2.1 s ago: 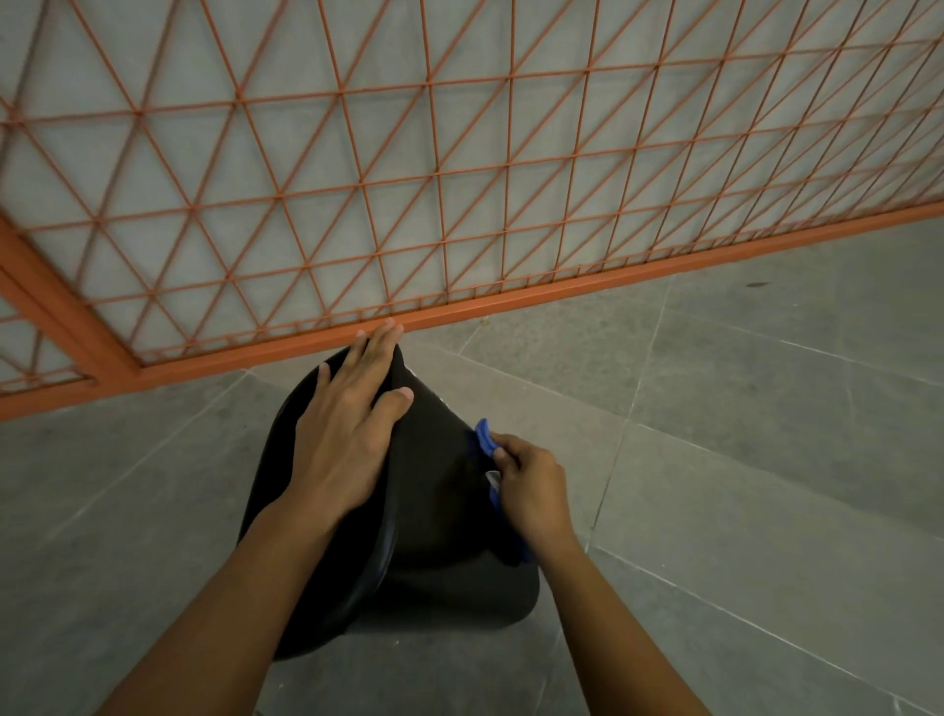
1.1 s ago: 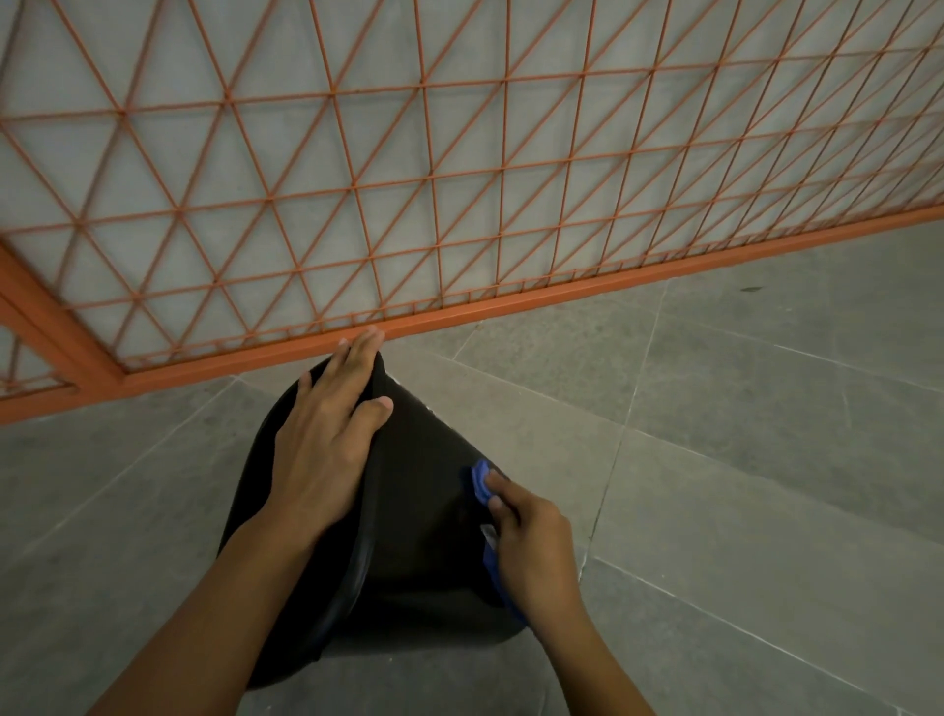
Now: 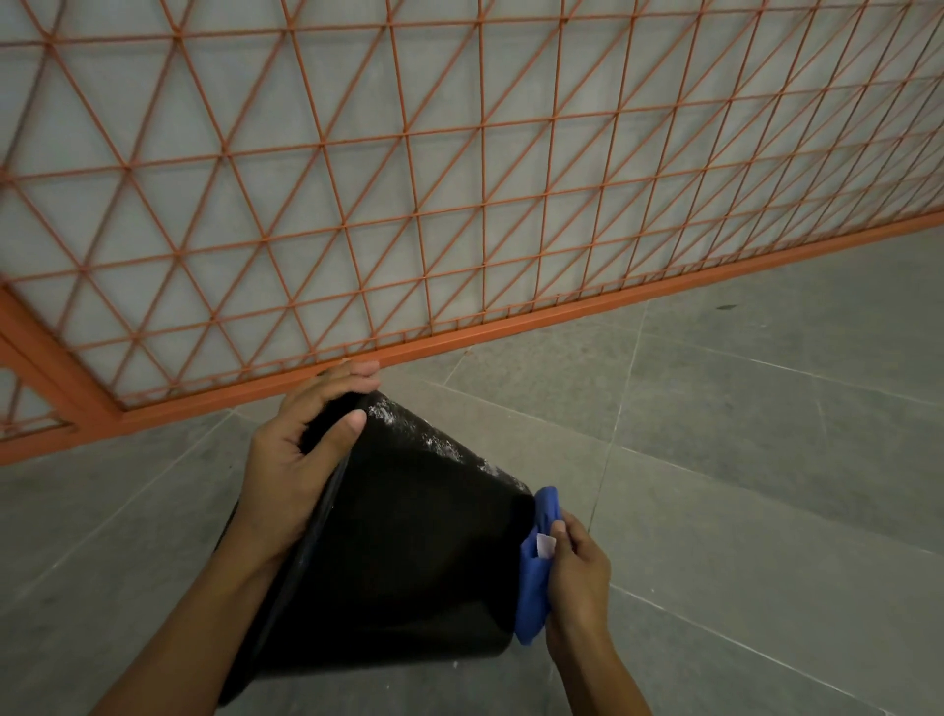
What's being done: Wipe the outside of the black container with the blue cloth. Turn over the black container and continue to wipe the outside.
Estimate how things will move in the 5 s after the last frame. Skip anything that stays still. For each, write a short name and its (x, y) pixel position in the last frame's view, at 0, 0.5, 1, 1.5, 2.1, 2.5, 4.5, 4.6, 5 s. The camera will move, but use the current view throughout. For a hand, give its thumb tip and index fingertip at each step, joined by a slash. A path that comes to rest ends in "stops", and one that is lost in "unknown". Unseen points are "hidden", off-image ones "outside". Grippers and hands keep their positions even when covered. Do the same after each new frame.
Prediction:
black plastic container: (383, 549) (373, 566) (358, 577) (350, 571) (340, 578) (342, 575) hidden (352, 565) (356, 564)
blue cloth: (535, 567) (500, 582) (416, 502) (401, 508) (401, 513) (403, 504) (461, 518) (443, 515) (489, 560)
left hand: (363, 410)/(378, 367) (419, 452)/(405, 378) (396, 445)/(388, 372) (389, 448)/(386, 370) (375, 445)/(377, 373) (381, 438)/(379, 373) unknown
right hand: (558, 523)/(543, 510) (507, 565)/(514, 510) (404, 506)/(423, 447) (392, 510)/(387, 439) (383, 514)/(391, 451) (407, 510)/(406, 441) (455, 517)/(444, 467) (448, 504)/(435, 459) (500, 489)/(487, 460)

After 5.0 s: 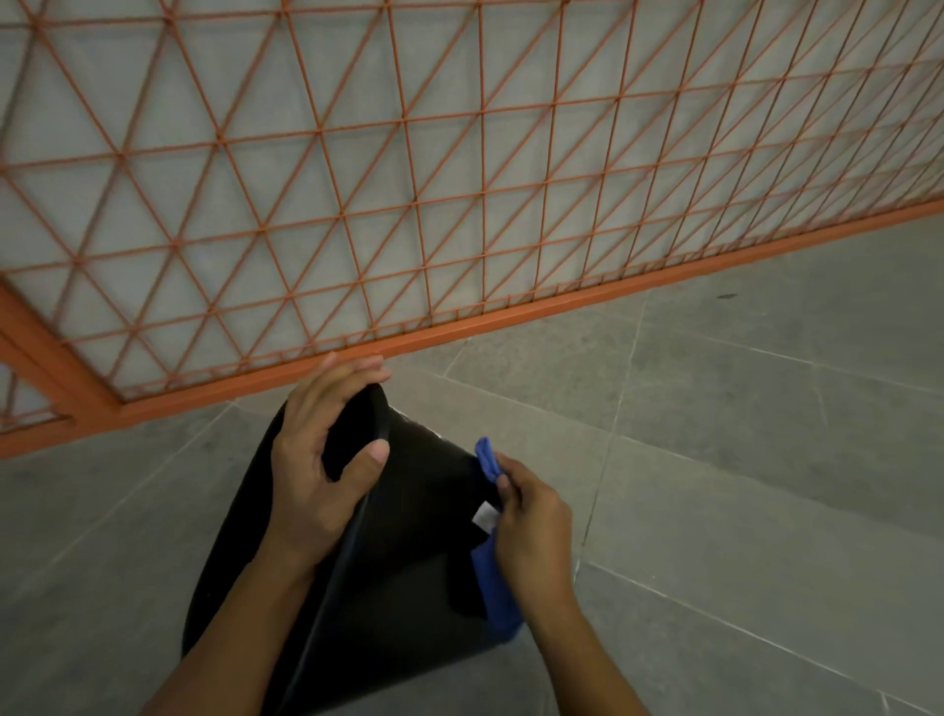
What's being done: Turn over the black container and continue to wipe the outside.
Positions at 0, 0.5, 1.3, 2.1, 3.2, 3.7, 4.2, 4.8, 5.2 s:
black plastic container: (361, 554) (367, 544) (373, 552) (361, 550) (376, 552) (374, 553) (366, 542) (342, 542) (340, 550)
blue cloth: (493, 549) (511, 558) (590, 519) (437, 525) (442, 464) (517, 504) (539, 546) (396, 459) (399, 491)
left hand: (388, 421)/(392, 366) (392, 421)/(398, 368) (394, 418)/(400, 363) (380, 419)/(383, 362) (413, 423)/(416, 368) (417, 422)/(410, 381) (401, 413)/(398, 384) (364, 417)/(350, 339) (373, 428)/(364, 352)
right hand: (503, 478)/(489, 450) (528, 492)/(513, 464) (565, 432)/(546, 450) (392, 577)/(449, 472) (426, 483)/(434, 421) (508, 503)/(518, 462) (560, 510)/(548, 507) (378, 483)/(366, 424) (369, 523)/(362, 442)

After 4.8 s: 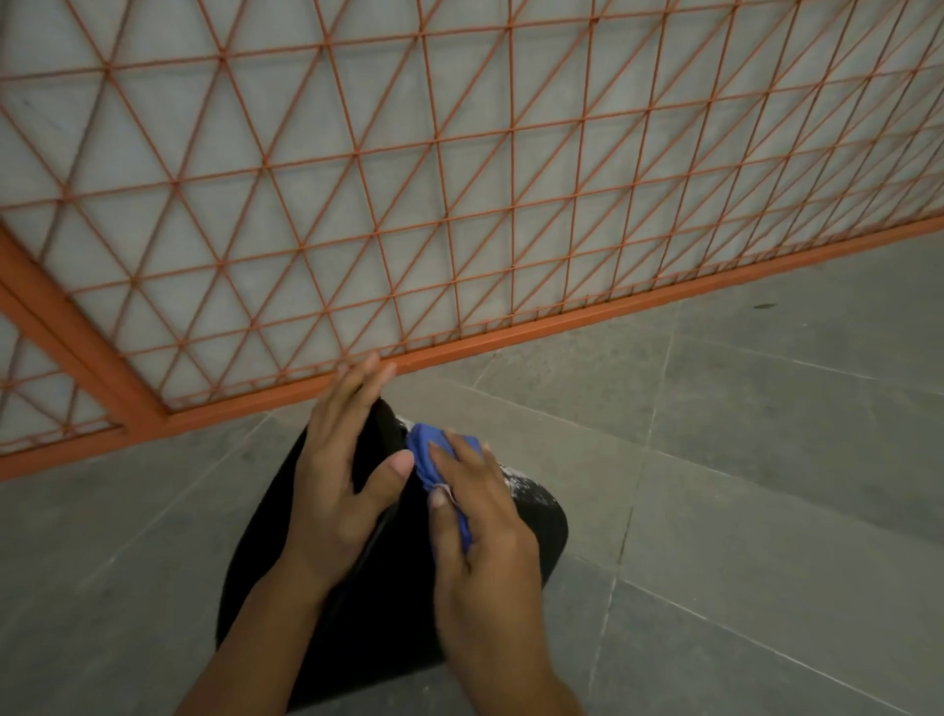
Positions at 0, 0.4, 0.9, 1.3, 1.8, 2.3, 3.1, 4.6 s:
blue cloth: (440, 472) (443, 504) (448, 476) (440, 490) (447, 484) (456, 482) (435, 498) (504, 496)
left hand: (409, 431)/(393, 354) (417, 442)/(406, 367) (429, 436)/(413, 363) (421, 444)/(406, 371) (414, 447)/(403, 371) (385, 442)/(378, 369) (412, 441)/(402, 362) (379, 431)/(377, 376)
right hand: (422, 497)/(411, 438) (414, 536)/(408, 455) (440, 495)/(432, 432) (434, 508)/(429, 447) (431, 505)/(436, 446) (455, 509)/(450, 456) (412, 537)/(414, 466) (508, 505)/(497, 469)

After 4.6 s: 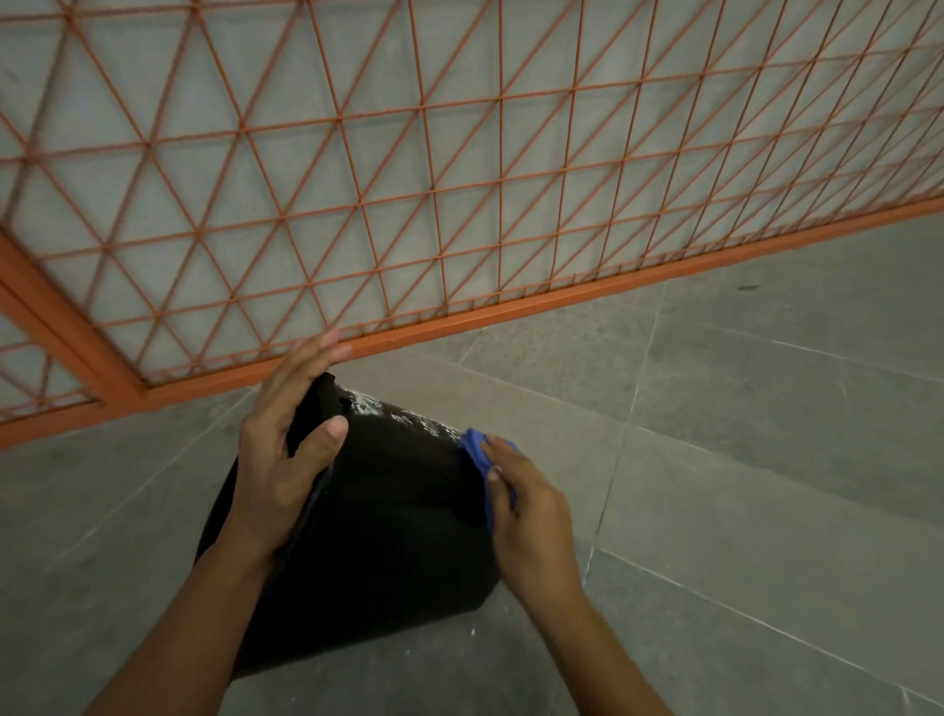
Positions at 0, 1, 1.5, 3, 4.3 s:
black plastic container: (361, 524) (354, 535) (363, 531) (352, 549) (361, 556)
blue cloth: (484, 465) (504, 479) (523, 487) (377, 459) (404, 485)
left hand: (355, 395)/(355, 343) (345, 424)/(355, 363) (328, 412)/(352, 381) (369, 443)/(361, 355) (391, 464)/(392, 367)
right hand: (488, 473)/(477, 439) (518, 484)/(509, 456) (531, 489)/(523, 460) (391, 478)/(364, 422) (402, 502)/(378, 434)

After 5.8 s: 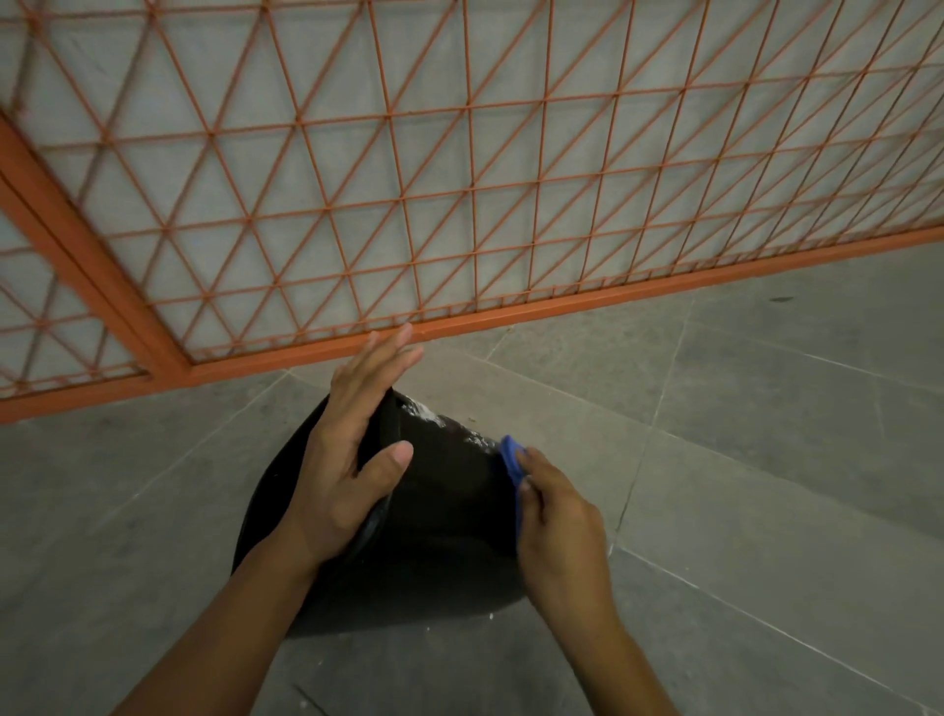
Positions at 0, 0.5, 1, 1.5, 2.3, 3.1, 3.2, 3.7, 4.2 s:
black plastic container: (395, 520) (412, 517) (423, 511) (418, 513) (416, 504) (413, 514) (410, 516) (411, 512) (415, 507)
blue cloth: (513, 469) (514, 491) (515, 476) (504, 465) (557, 479) (478, 474) (440, 462) (443, 452) (577, 531)
left hand: (425, 419)/(420, 345) (424, 424)/(424, 353) (411, 419)/(416, 349) (409, 417)/(411, 349) (428, 415)/(429, 348) (440, 435)/(438, 355) (435, 434)/(431, 355) (436, 428)/(434, 347) (433, 421)/(429, 346)
right hand: (523, 481)/(518, 441) (500, 504)/(505, 452) (510, 499)/(514, 458) (508, 489)/(499, 452) (567, 485)/(551, 469) (470, 488)/(462, 439) (436, 485)/(426, 430) (437, 478)/(427, 417) (583, 521)/(577, 493)

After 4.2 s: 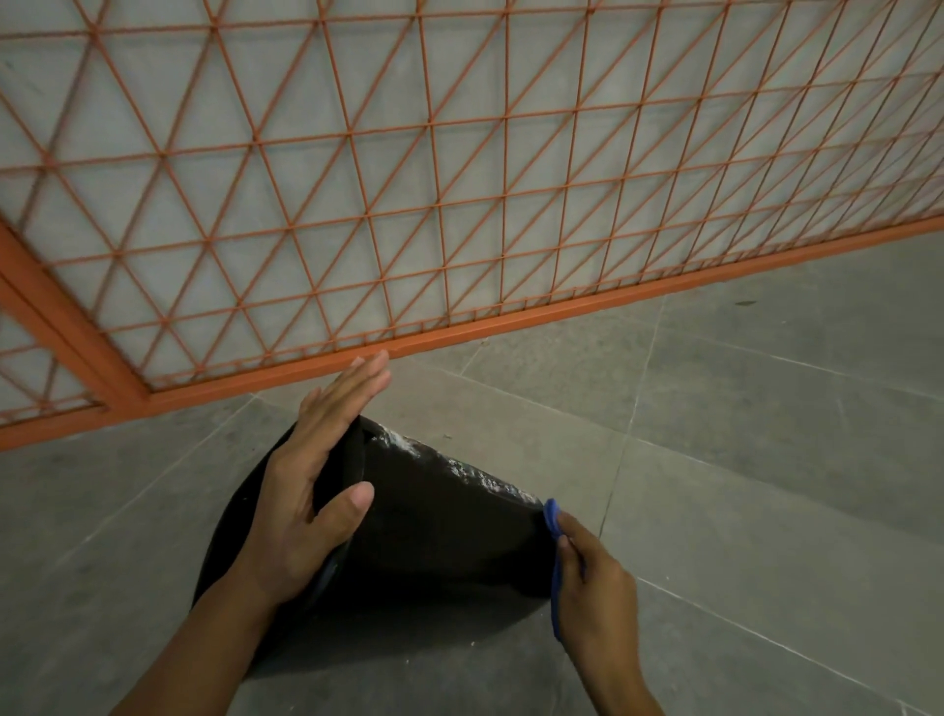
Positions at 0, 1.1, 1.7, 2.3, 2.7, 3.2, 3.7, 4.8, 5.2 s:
black plastic container: (376, 543) (379, 548) (386, 555) (383, 562) (379, 581) (393, 596) (396, 587) (392, 592) (392, 595)
blue cloth: (555, 549) (407, 466) (425, 478) (423, 473) (423, 479) (438, 511) (451, 520) (427, 488) (432, 512)
left hand: (390, 452)/(390, 370) (408, 447)/(402, 362) (404, 459)/(381, 357) (410, 457)/(398, 366) (417, 463)/(397, 379) (432, 481)/(411, 386) (421, 503)/(406, 390) (434, 492)/(414, 392) (416, 490)/(417, 389)
right hand: (560, 538)/(553, 509) (406, 474)/(379, 427) (423, 501)/(411, 432) (419, 478)/(385, 443) (432, 486)/(397, 447) (430, 525)/(408, 452) (438, 548)/(427, 483) (434, 497)/(401, 454) (417, 536)/(391, 467)

